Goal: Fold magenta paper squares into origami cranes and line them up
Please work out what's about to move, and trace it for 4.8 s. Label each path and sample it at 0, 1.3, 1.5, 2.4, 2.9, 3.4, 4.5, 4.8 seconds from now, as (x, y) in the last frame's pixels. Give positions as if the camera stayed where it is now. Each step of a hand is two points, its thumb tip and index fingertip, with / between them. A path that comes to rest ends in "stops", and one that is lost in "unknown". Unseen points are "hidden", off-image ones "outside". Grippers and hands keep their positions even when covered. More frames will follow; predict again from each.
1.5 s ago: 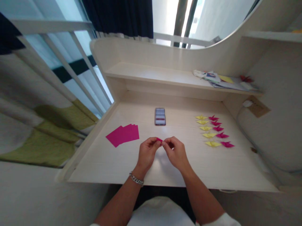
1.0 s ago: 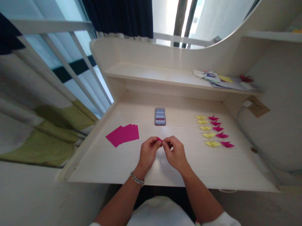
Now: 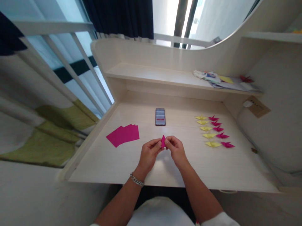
left hand: (162, 143)/(163, 140) (161, 142)/(160, 140) (161, 141)/(160, 139) (161, 142)/(160, 143) (161, 141)/(161, 142) (161, 144)/(161, 149) (157, 140)/(157, 147) (158, 140)/(158, 146)
right hand: (165, 141)/(165, 143) (163, 143)/(161, 141) (164, 143)/(161, 141) (164, 142)/(165, 141) (163, 141)/(164, 141) (162, 146)/(163, 149) (167, 142)/(167, 145) (164, 142)/(163, 144)

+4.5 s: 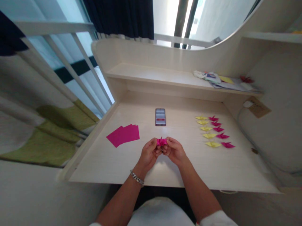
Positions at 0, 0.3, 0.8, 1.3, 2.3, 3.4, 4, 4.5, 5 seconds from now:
magenta origami crane: (162, 142) (161, 142) (162, 142) (162, 141) (165, 137) (173, 135) (174, 134) (186, 121) (188, 117)
left hand: (158, 140)/(157, 147) (158, 140)/(158, 147) (160, 141)/(159, 146) (159, 140)/(158, 145) (163, 141)/(164, 146) (170, 143)/(164, 150) (167, 139)/(165, 149) (165, 143)/(164, 146) (166, 141)/(164, 146)
right hand: (167, 142)/(167, 145) (165, 142)/(163, 144) (166, 141)/(165, 144) (167, 139)/(166, 143) (168, 141)/(167, 140) (177, 139)/(176, 138) (179, 136)/(178, 136) (188, 122)/(187, 123) (190, 117)/(189, 117)

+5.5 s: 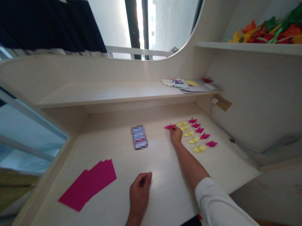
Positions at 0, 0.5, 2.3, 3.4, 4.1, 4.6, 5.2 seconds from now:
magenta paper square: hidden hidden hidden (88, 186) (114, 174) (151, 176) (151, 179)
right hand: (172, 128)/(171, 127) (171, 133)/(172, 131) (122, 179)/(122, 176) (154, 173)/(154, 173) (155, 171)/(153, 170) (160, 172)/(161, 168) (162, 185)/(157, 178)

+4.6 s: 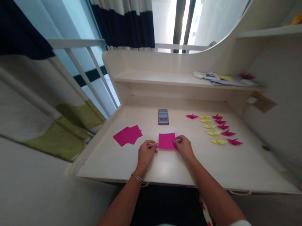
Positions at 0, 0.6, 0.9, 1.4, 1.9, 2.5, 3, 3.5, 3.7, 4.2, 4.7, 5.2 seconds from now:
magenta paper square: (167, 141) (166, 142) (166, 142) (166, 140) (166, 138) (166, 140) (167, 140) (169, 140) (168, 139) (167, 134) (167, 137) (168, 139)
left hand: (157, 144)/(156, 144) (162, 151)/(166, 144) (163, 150)/(166, 144) (162, 143)/(163, 142) (166, 145)/(167, 144) (163, 138)/(161, 140) (163, 140)/(162, 137) (164, 140)/(163, 138) (164, 140)/(164, 137) (168, 133)/(167, 134) (168, 133)/(170, 134) (169, 132)/(171, 133)
right hand: (174, 142)/(175, 140) (174, 150)/(171, 146) (173, 151)/(171, 147) (171, 151)/(169, 142) (172, 145)/(170, 144) (172, 139)/(173, 141) (173, 139)/(174, 141) (173, 139)/(174, 140) (173, 139)/(174, 139) (171, 130)/(173, 127) (171, 131)/(171, 131) (171, 131)/(171, 132)

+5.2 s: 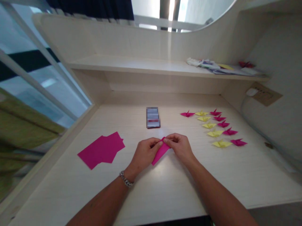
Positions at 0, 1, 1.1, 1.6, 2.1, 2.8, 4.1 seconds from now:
left hand: (162, 142)/(165, 142) (162, 143)/(163, 149) (162, 143)/(163, 148) (162, 143)/(163, 148) (161, 144)/(163, 149) (162, 144)/(164, 150) (162, 140)/(163, 143)

